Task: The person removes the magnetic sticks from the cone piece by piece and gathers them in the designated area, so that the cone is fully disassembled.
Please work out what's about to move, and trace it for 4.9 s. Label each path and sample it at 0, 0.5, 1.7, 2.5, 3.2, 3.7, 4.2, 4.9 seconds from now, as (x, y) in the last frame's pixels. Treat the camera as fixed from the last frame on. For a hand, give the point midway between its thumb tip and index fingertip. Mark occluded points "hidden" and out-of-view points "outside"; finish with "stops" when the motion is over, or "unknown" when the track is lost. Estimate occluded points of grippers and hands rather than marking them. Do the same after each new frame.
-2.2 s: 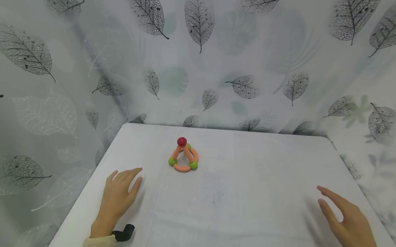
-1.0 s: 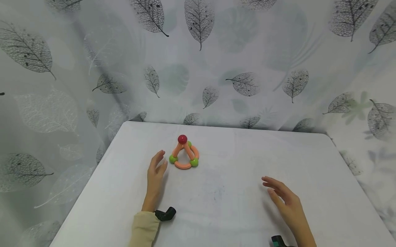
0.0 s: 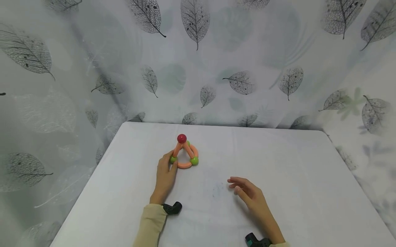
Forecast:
red magnetic ball: (182, 139) (184, 140) (196, 149) (202, 154) (216, 161) (223, 162) stops
straight peach magnetic stick: (189, 151) (192, 151) (204, 160) (209, 167) (222, 173) (229, 176) stops
straight peach magnetic stick: (177, 150) (180, 152) (191, 161) (196, 165) (209, 171) (216, 171) (218, 174) (218, 174)
peach ring with green balls: (184, 156) (188, 158) (197, 167) (202, 172) (214, 177) (220, 179) stops
left hand: (177, 156) (180, 160) (190, 169) (195, 172) (207, 179) (216, 177) (223, 168) (224, 170)
right hand: (234, 183) (232, 186) (230, 188) (230, 175) (225, 163) (222, 163) (222, 164) (225, 166)

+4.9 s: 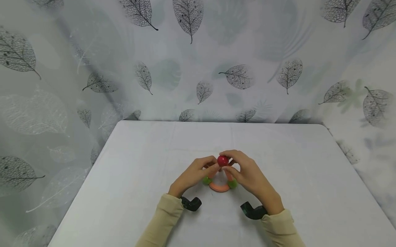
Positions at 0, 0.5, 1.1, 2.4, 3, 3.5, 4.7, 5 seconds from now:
red magnetic ball: (223, 161) (223, 162) (223, 163) (242, 152) (250, 150) (251, 155) stops
left hand: (222, 167) (223, 168) (223, 168) (219, 175) (217, 178) stops
right hand: (223, 163) (224, 164) (224, 166) (244, 154) (252, 150) (253, 155) (237, 165) (231, 174)

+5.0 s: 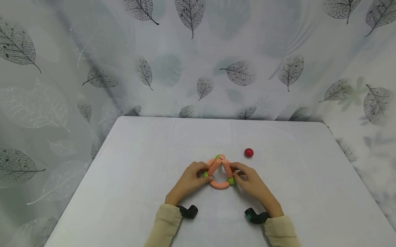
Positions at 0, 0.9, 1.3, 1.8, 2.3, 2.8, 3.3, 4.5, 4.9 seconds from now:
straight peach magnetic stick: (227, 169) (228, 165) (234, 164) (235, 165) (236, 167) (237, 169) stops
straight peach magnetic stick: (222, 157) (214, 151) (212, 149) (209, 148) stops
straight peach magnetic stick: (214, 167) (208, 161) (205, 159) (202, 156) stops
peach ring with green balls: (219, 174) (213, 167) (211, 164) (209, 162) stops
left hand: (214, 176) (207, 169) (206, 167) (203, 164) (201, 163) (196, 166) (222, 173) (228, 164) (228, 165)
right hand: (230, 171) (229, 170) (229, 169) (233, 165) (236, 168) stops

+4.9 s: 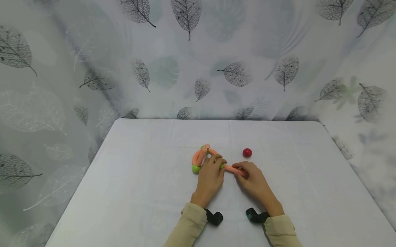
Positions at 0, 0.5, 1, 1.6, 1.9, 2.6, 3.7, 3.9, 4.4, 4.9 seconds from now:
straight peach magnetic stick: (235, 171) (235, 171) (237, 172) (252, 165) (258, 164) (261, 165) stops
straight peach magnetic stick: (207, 147) (207, 147) (206, 147) (209, 147) (209, 146) (208, 145) (210, 148) (210, 148) (213, 151) (216, 155)
left hand: (227, 166) (227, 166) (227, 166) (226, 170) (224, 169) (219, 169) (218, 170) (217, 170) (215, 172) (215, 175)
right hand: (235, 171) (236, 171) (239, 172) (254, 165) (260, 164) (262, 164) (263, 162) (265, 160) (248, 158) (234, 160)

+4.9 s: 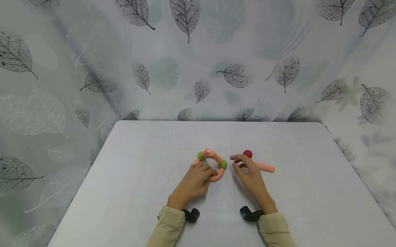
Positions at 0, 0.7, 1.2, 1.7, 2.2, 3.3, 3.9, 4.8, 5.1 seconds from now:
straight peach magnetic stick: (216, 157) (217, 159) (225, 162) (233, 164) (235, 166) (235, 168) (240, 164) (239, 173) (239, 174)
left hand: (215, 177) (211, 178) (211, 178) (216, 173) (227, 169) (228, 169) (227, 173) (220, 179) (217, 182)
right hand: (234, 162) (220, 162) (225, 164) (228, 166) (231, 167) (234, 168) (239, 163) (240, 172) (239, 173)

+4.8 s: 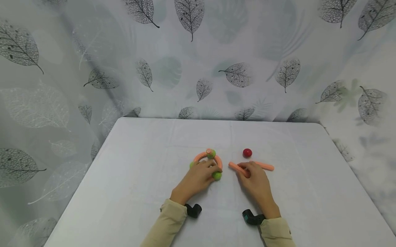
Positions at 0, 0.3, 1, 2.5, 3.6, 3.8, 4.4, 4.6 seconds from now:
straight peach magnetic stick: (209, 152) (210, 154) (210, 156) (215, 155) (232, 147) (240, 145) (269, 149) (274, 152)
left hand: (220, 176) (217, 179) (206, 172) (201, 166) stops
right hand: (240, 170) (239, 171) (235, 168) (215, 160) (236, 153) (249, 152) (278, 150) (284, 153)

